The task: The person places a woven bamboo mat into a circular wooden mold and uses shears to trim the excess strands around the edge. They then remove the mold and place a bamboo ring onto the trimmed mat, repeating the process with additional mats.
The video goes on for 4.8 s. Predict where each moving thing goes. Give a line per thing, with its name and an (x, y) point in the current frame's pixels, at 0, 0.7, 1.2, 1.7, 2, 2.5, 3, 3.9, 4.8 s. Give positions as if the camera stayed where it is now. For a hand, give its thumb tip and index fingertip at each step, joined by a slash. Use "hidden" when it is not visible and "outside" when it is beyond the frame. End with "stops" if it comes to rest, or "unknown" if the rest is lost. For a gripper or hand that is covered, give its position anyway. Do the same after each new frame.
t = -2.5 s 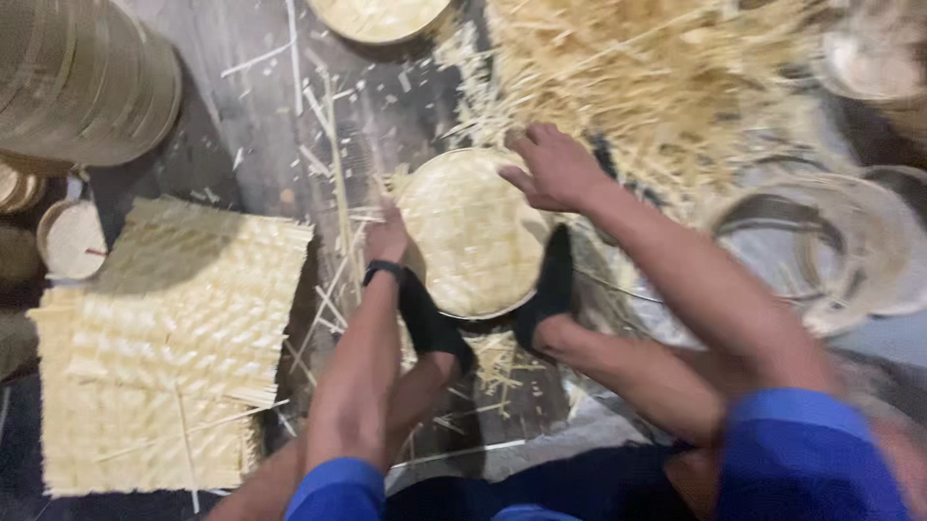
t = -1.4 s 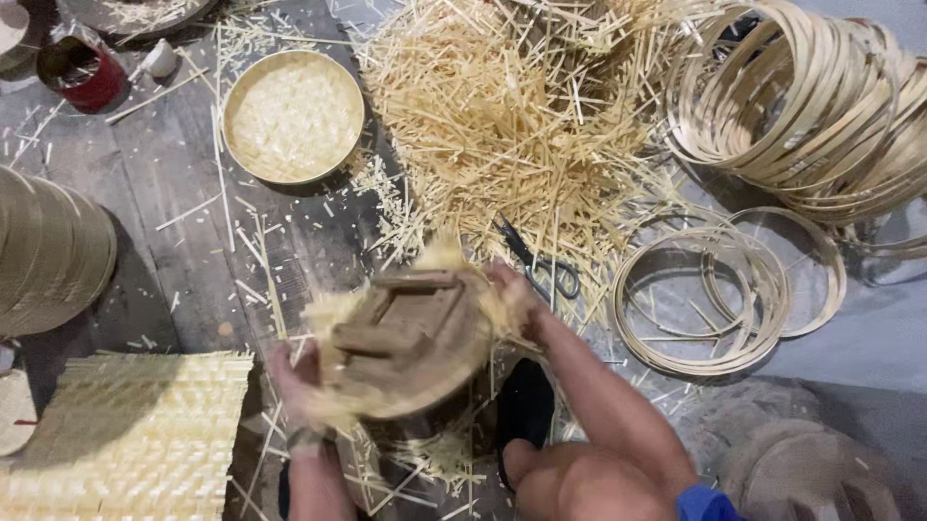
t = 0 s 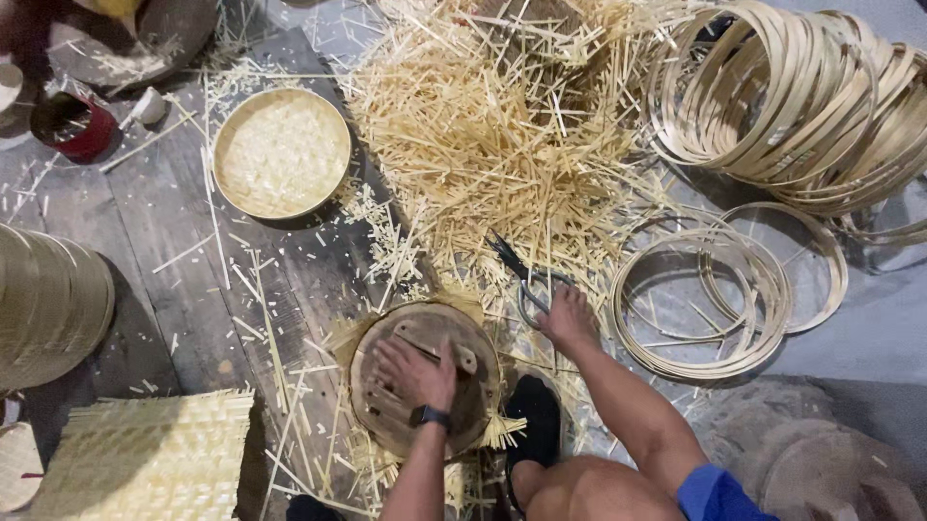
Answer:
round wooden mold: (424, 379) (416, 366) (415, 378) (415, 375) (412, 381) (413, 377) (404, 387) (412, 392) (405, 394)
round woven bamboo tray: (424, 382) (416, 369) (415, 381) (415, 378) (412, 382) (413, 378) (404, 388) (412, 393) (405, 396)
large metal shears: (527, 279) (539, 351) (520, 326) (515, 334) (487, 327) (494, 327) (474, 338) (483, 334) (493, 338)
left hand: (446, 338)/(387, 337) (467, 350)/(420, 319) (463, 376)/(423, 338) (463, 386)/(435, 338) (459, 396)/(436, 342) (446, 419)/(450, 362) (460, 378)/(414, 360) (456, 427)/(434, 378) (453, 404)/(409, 361)
right hand: (540, 315)/(557, 289) (538, 370)/(550, 358) (526, 347)/(528, 319) (519, 342)/(530, 337) (504, 334)/(509, 323) (494, 331)/(500, 312) (480, 341)/(492, 314) (498, 336)/(508, 329) (492, 343)/(505, 332)

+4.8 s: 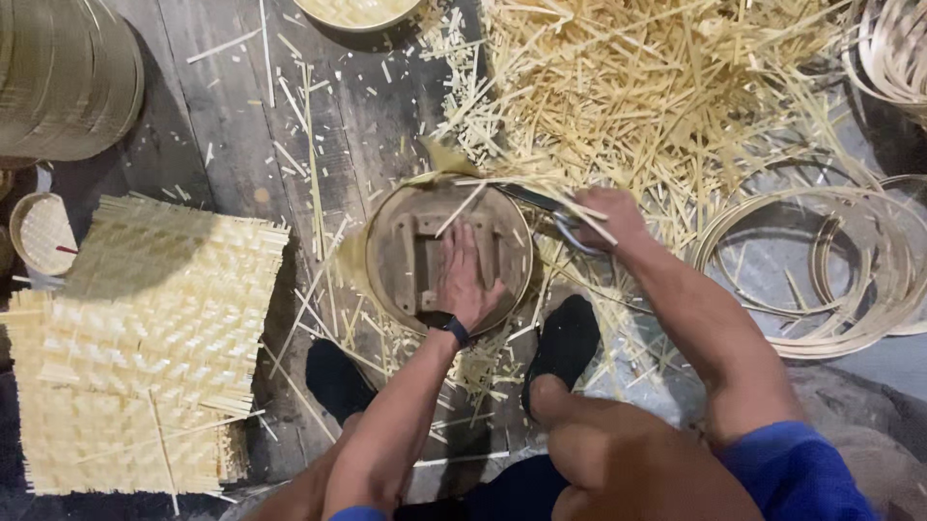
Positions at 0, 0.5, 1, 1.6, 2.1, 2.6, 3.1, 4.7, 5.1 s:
round wooden mold: (449, 256) (459, 263) (461, 266) (464, 265) (467, 264) (469, 270) stops
round woven bamboo tray: (449, 258) (458, 265) (460, 267) (463, 266) (465, 265) (467, 271) (463, 277) (467, 272) (463, 285)
large metal shears: (559, 211) (565, 217) (559, 226) (560, 223) (564, 216) (540, 209) (531, 206) (624, 200) (624, 200)
left hand: (498, 280)/(463, 222) (491, 314)/(490, 242) (518, 260)/(458, 244) (519, 290)/(470, 242) (502, 320)/(485, 254) (478, 319)/(493, 267) (464, 320)/(488, 285) (399, 243)/(391, 249) (391, 293)/(381, 295)
right hand: (561, 223)/(579, 213) (558, 218)/(587, 211) (564, 244)/(581, 216) (586, 228)/(579, 218) (574, 221)/(584, 213) (559, 228)/(581, 211) (575, 219)/(573, 209) (652, 210)/(649, 207) (540, 301)/(543, 298)

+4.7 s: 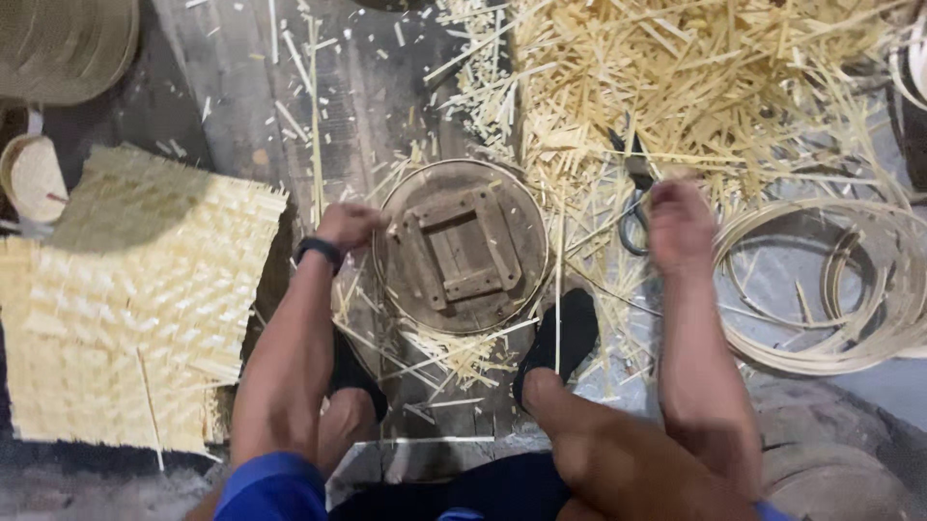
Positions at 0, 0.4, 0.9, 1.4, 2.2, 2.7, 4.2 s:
round wooden mold: (462, 246) (462, 246) (454, 225) (454, 230) (570, 283) (575, 283) hidden
round woven bamboo tray: (462, 247) (458, 260) (450, 230) (448, 237) (405, 199) outside outside
square woven bamboo mat: (154, 263) (154, 263) (154, 263) (154, 263) (154, 263) (154, 263) (438, 222)
left hand: (394, 211)/(384, 217) (382, 262)/(372, 263) (410, 303)/(410, 311) (407, 297)/(403, 296) (352, 252)/(360, 247) (385, 80)/(393, 95) (361, 257)/(339, 255)
right hand: (661, 201)/(658, 198) (535, 283)/(538, 281) (531, 256)/(532, 255) (517, 255)/(535, 241) (621, 287)/(590, 255) (638, 287)/(599, 260) (516, 240)/(527, 228)

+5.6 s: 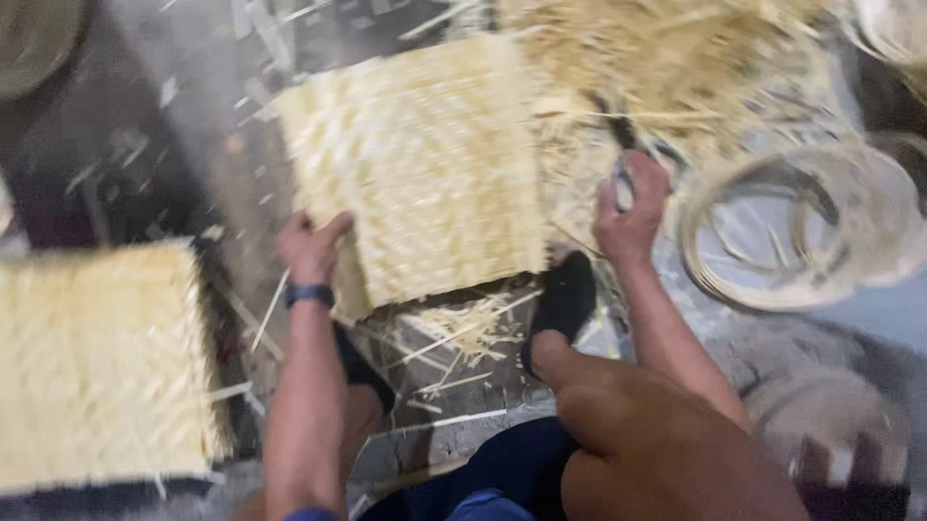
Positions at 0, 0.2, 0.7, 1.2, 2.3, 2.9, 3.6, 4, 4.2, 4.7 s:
square woven bamboo mat: (413, 174) (408, 168) (391, 151) (393, 154) (406, 193) stops
thin bamboo ring: hidden hidden (815, 206) (847, 170) (488, 173) (483, 164) (422, 177) stops
left hand: (347, 219)/(323, 232) (340, 214)/(302, 212) (328, 200)/(291, 202) (332, 201)/(292, 202) (303, 185)/(339, 227) (309, 210)/(340, 255) (326, 205)/(314, 191) (335, 209)/(324, 200) (331, 205)/(321, 197) (336, 217)/(327, 210)
right hand: (605, 192)/(629, 163) (687, 269)/(715, 258) (709, 265)/(720, 259) (777, 214)/(780, 212) (650, 77)/(636, 132) (657, 104)/(634, 162) (517, 155)/(523, 145) (516, 157)/(522, 149) (515, 153)/(522, 146) (517, 165)/(521, 159)

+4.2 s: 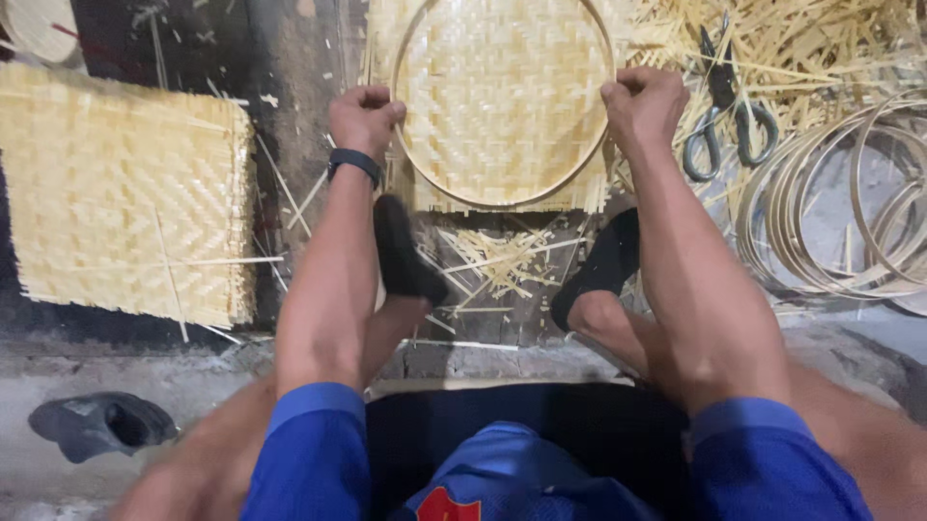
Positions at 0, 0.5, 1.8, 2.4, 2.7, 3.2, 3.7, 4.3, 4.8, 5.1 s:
square woven bamboo mat: (497, 93) (497, 93) (514, 92) (504, 97) (504, 118) (507, 127) (510, 129) (490, 131) (501, 100) (480, 122)
thin bamboo ring: (501, 93) (502, 99) (517, 114) (502, 124) (500, 134) (504, 139) (508, 141) (490, 134) (501, 103) (480, 124)
left hand: (401, 109)/(393, 99) (402, 124)/(394, 117) (477, 6)/(460, 24) outside/(481, 25) (495, 8)/(473, 31) (500, 11)/(469, 36) (419, 8)/(403, 1) (389, 69)/(382, 104) (375, 96)/(379, 111) (369, 108)/(397, 103)
right hand: (611, 88)/(619, 82) (607, 103)/(613, 98) (483, 199)/(488, 142) outside/(564, 0) (589, 57)/(584, 94) (574, 31)/(569, 66) (439, 10)/(464, 36) (508, 2)/outside (654, 140)/(659, 145) (598, 81)/(570, 94)

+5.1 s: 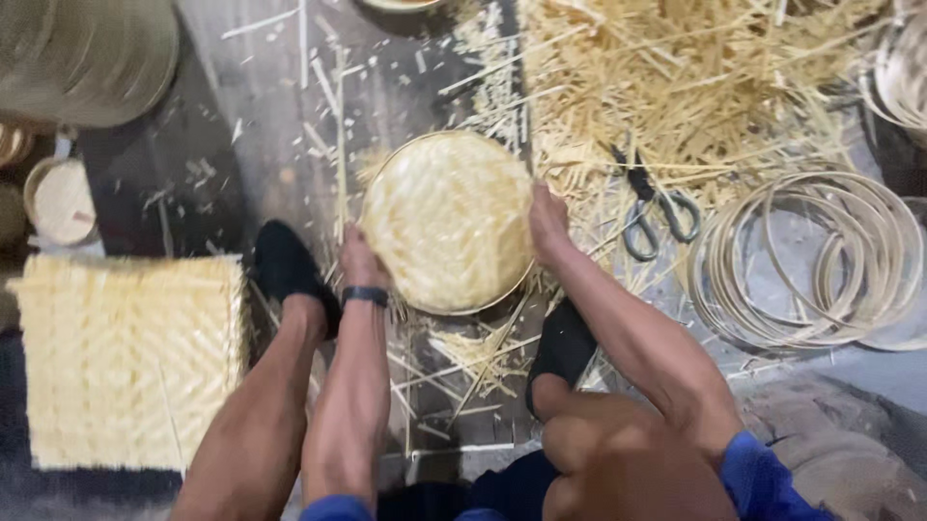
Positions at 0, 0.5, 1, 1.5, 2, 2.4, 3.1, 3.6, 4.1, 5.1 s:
round wooden mold: hidden (483, 223) (487, 231) (484, 238) (488, 235) (481, 231) (478, 236) (480, 230) (478, 231) (470, 237)
large metal shears: (647, 197) (647, 197) (647, 197) (647, 197) (617, 232) (619, 237) (596, 230) (578, 224) (583, 212) (548, 194)
square woven bamboo mat: (449, 221) (483, 226) (487, 234) (484, 241) (487, 238) (480, 234) (477, 239) (479, 233) (478, 234) (469, 240)
thin bamboo ring: (449, 223) (483, 224) (487, 233) (484, 240) (487, 236) (480, 231) (477, 237) (479, 231) (477, 231) (469, 238)
left hand: (353, 224)/(376, 216) (368, 210)/(394, 210) (465, 264)/(437, 222) (474, 237)/(445, 209) (532, 224)/(469, 192) (533, 235)/(482, 189) (530, 239)/(479, 194) (525, 254)/(497, 194) (515, 273)/(509, 204) (521, 245)/(476, 214)
right hand: (541, 178)/(521, 189) (575, 185)/(559, 183) (489, 219)/(468, 180) (617, 189)/(631, 171) (613, 278)/(634, 263) (609, 270)/(623, 263) (578, 257)/(587, 266) (585, 240)/(603, 234) (578, 223)/(594, 210) (564, 202)/(579, 194)

